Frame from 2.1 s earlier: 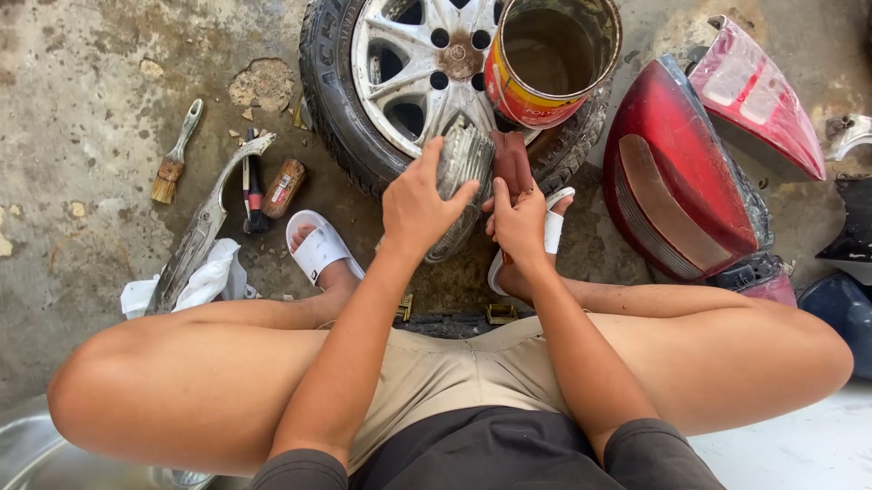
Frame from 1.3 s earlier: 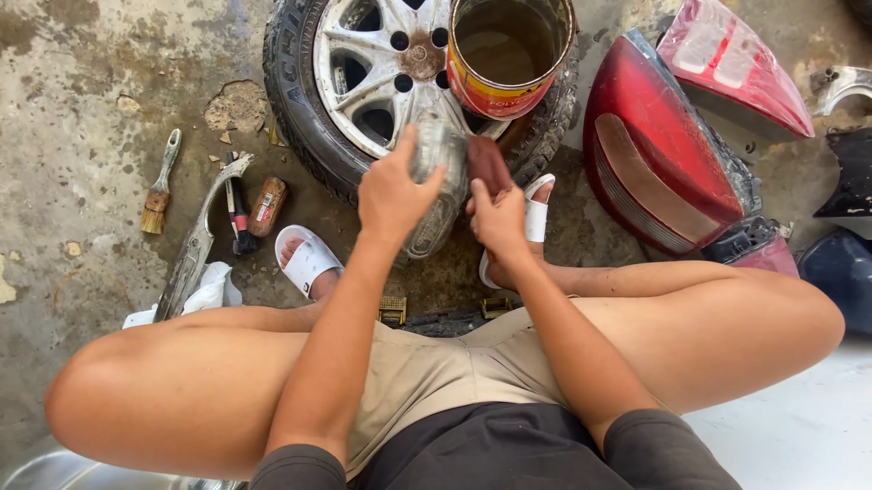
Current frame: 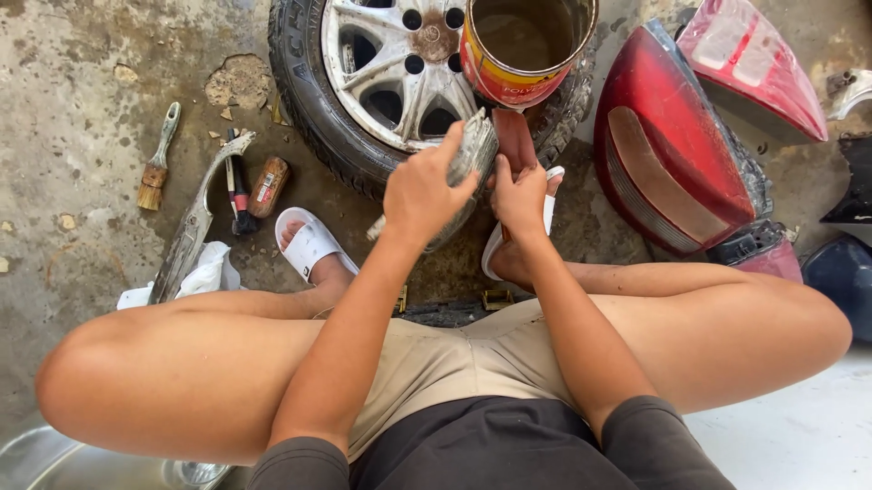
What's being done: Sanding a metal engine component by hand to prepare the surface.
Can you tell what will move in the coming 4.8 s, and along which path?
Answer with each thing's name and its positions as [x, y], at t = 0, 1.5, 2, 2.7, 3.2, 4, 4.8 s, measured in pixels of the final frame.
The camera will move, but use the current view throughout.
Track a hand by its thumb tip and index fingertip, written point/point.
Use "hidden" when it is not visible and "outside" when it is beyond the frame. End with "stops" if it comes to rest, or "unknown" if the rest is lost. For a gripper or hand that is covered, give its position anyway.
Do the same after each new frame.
ribbed gray metal engine cover: [459, 177] [426, 169] [435, 173] [445, 170] [446, 170] [451, 170] [433, 173]
folded reddish-brown sandpaper: [514, 142] [496, 161] [486, 165] [485, 161] [489, 161] [496, 148] [506, 160]
left hand: [473, 179]/[461, 124] [426, 154]/[393, 104] [437, 159]/[408, 105] [448, 163]/[423, 111] [451, 162]/[428, 112] [459, 168]/[440, 115] [436, 170]/[419, 111]
right hand: [499, 149]/[500, 145] [486, 179]/[479, 176] [476, 186]/[483, 152] [473, 179]/[488, 147] [477, 179]/[494, 145] [482, 167]/[493, 136] [496, 176]/[490, 196]

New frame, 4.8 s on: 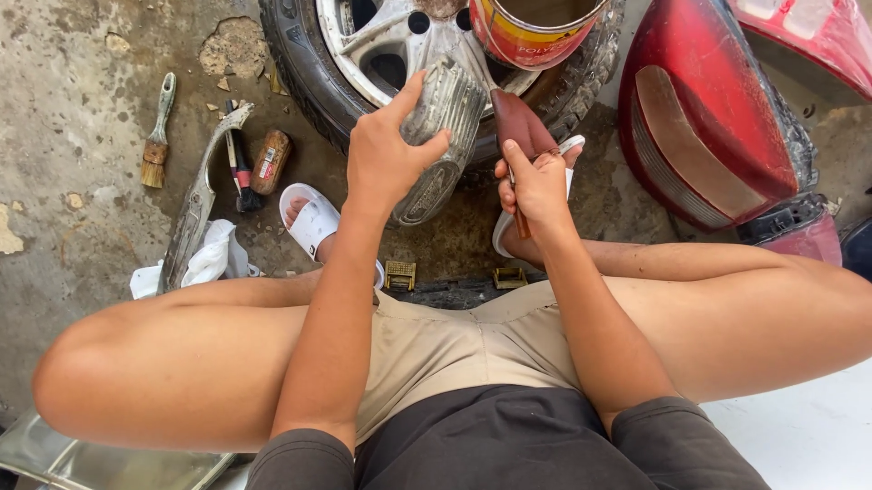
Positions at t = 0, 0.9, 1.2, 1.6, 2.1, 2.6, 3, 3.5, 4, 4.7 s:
ribbed gray metal engine cover: [439, 142] [447, 145] [446, 142] [444, 142] [429, 131] [457, 140] [446, 137] [462, 138] [463, 144] [460, 136]
folded reddish-brown sandpaper: [520, 125] [520, 122] [517, 121] [500, 122] [483, 142] [499, 114] [497, 124] [512, 115] [523, 116] [523, 119]
left hand: [442, 138]/[422, 72] [451, 149]/[433, 81] [450, 145]/[430, 78] [446, 135]/[419, 75] [421, 111]/[380, 68] [465, 141]/[435, 81] [450, 123]/[418, 73] [473, 146]/[451, 89] [477, 153]/[466, 102] [471, 135]/[462, 91]
right hand: [509, 144]/[503, 165] [510, 142]/[504, 135] [506, 142]/[494, 157] [485, 144]/[495, 107] [472, 173]/[482, 120] [484, 139]/[497, 91] [486, 141]/[495, 114] [501, 134]/[510, 103] [513, 138]/[518, 119] [515, 139]/[513, 137]

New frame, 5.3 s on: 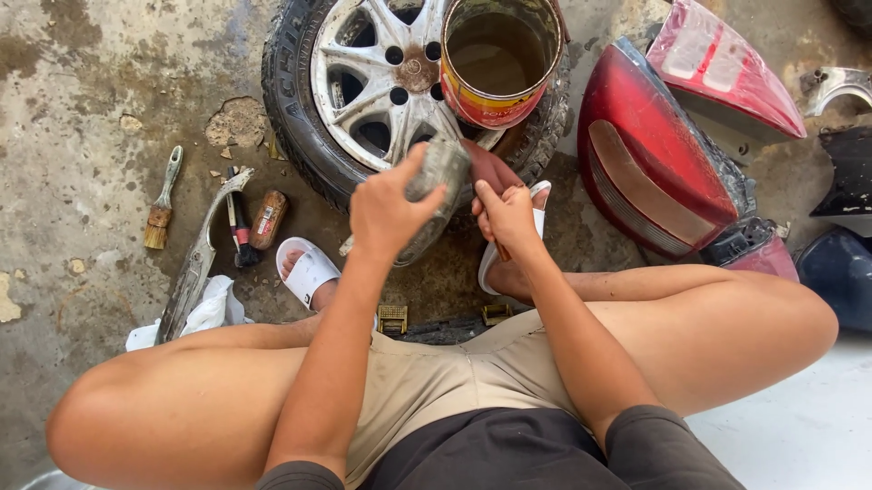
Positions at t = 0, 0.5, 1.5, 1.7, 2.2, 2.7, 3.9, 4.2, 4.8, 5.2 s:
ribbed gray metal engine cover: [435, 195] [435, 197] [433, 199] [436, 201] [453, 197] [449, 198] [425, 184] [428, 185] [431, 191] [421, 191]
folded reddish-brown sandpaper: [490, 170] [489, 169] [483, 171] [488, 177] [496, 179] [499, 168] [476, 169] [482, 159] [477, 166] [472, 176]
left hand: [445, 192]/[427, 148] [446, 194]/[430, 149] [438, 192]/[422, 154] [445, 202]/[427, 158] [460, 200]/[452, 158] [462, 202]/[450, 161] [432, 187]/[417, 143] [430, 187]/[416, 142] [439, 195]/[433, 152] [433, 188]/[419, 144]
right hand: [487, 192]/[482, 184] [488, 194]/[489, 172] [479, 181]/[470, 189] [482, 182]/[472, 205] [489, 192]/[479, 219] [491, 182]/[482, 207] [465, 190]/[476, 157] [471, 175]/[478, 146] [468, 186]/[469, 169] [463, 187]/[473, 160]

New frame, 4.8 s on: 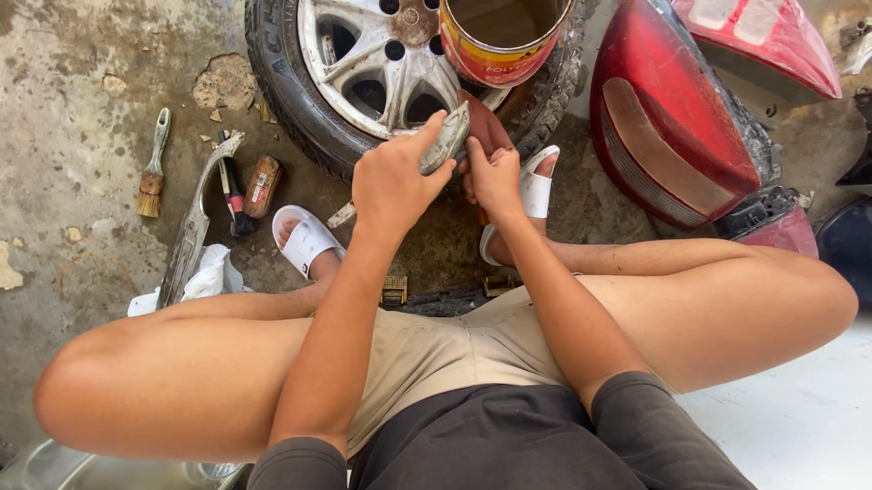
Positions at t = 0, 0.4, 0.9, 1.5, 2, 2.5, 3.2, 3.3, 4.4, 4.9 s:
left hand: [443, 159]/[437, 110] [436, 151]/[421, 101] [431, 147]/[411, 99] [430, 144]/[410, 95] [429, 147]/[411, 99] [448, 161]/[440, 107] [441, 154]/[428, 109] [447, 160]/[438, 116] [443, 152]/[439, 106] [439, 150]/[420, 106]
right hand: [476, 150]/[477, 132] [470, 151]/[482, 121] [488, 152]/[497, 132] [472, 153]/[486, 120] [475, 145]/[467, 130] [485, 158]/[487, 137] [487, 163]/[488, 143] [477, 142]/[485, 110] [480, 152]/[490, 124] [472, 147]/[486, 109]

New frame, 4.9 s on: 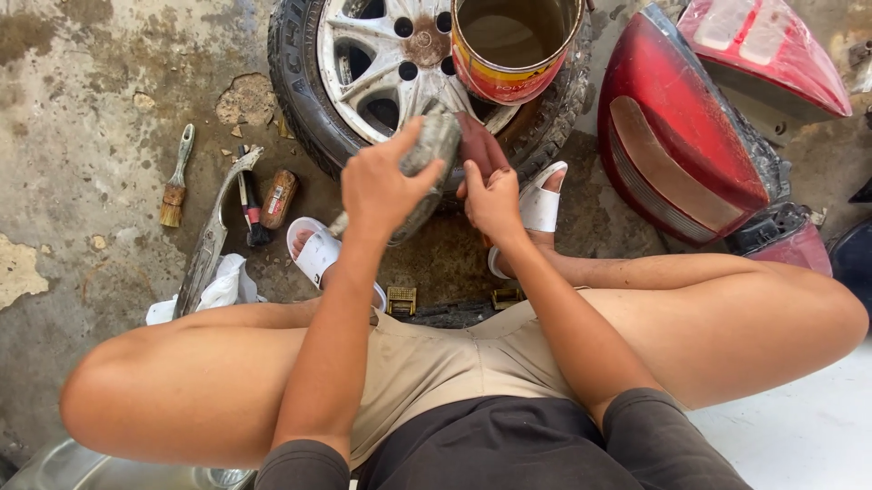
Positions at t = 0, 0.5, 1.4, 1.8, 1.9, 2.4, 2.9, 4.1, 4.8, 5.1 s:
folded reddish-brown sandpaper: [480, 147] [479, 152] [488, 141] [486, 138] [485, 151] [505, 129] [492, 134] [502, 163] [489, 160] [487, 159]
left hand: [441, 165]/[422, 123] [430, 157]/[415, 118] [430, 163]/[409, 121] [437, 166]/[416, 125] [439, 163]/[416, 122] [444, 179]/[433, 136] [442, 170]/[429, 129] [449, 187]/[439, 153] [431, 175]/[409, 145] [437, 182]/[420, 154]
right hand: [473, 162]/[486, 126] [466, 166]/[481, 131] [481, 159]/[498, 127] [477, 156]/[494, 120] [477, 167]/[493, 133] [497, 135]/[481, 165] [486, 153]/[492, 121] [492, 176]/[481, 202] [490, 185]/[491, 158] [491, 184]/[491, 158]

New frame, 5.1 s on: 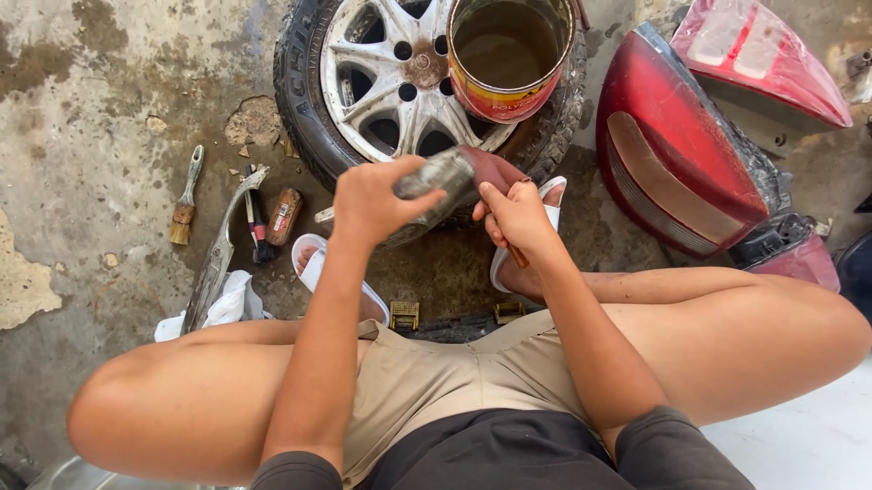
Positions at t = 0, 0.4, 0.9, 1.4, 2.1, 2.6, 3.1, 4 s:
left hand: [441, 194]/[425, 167] [423, 174]/[403, 151] [429, 181]/[407, 153] [431, 176]/[407, 154] [449, 187]/[429, 161] [446, 192]/[428, 167] [449, 194]/[430, 169] [432, 180]/[409, 159]
right hand: [496, 195]/[496, 169] [491, 196]/[491, 168] [486, 188]/[472, 213] [484, 191]/[478, 170] [492, 187]/[499, 161] [487, 186]/[475, 191] [488, 189]/[501, 162] [496, 192]/[494, 172]

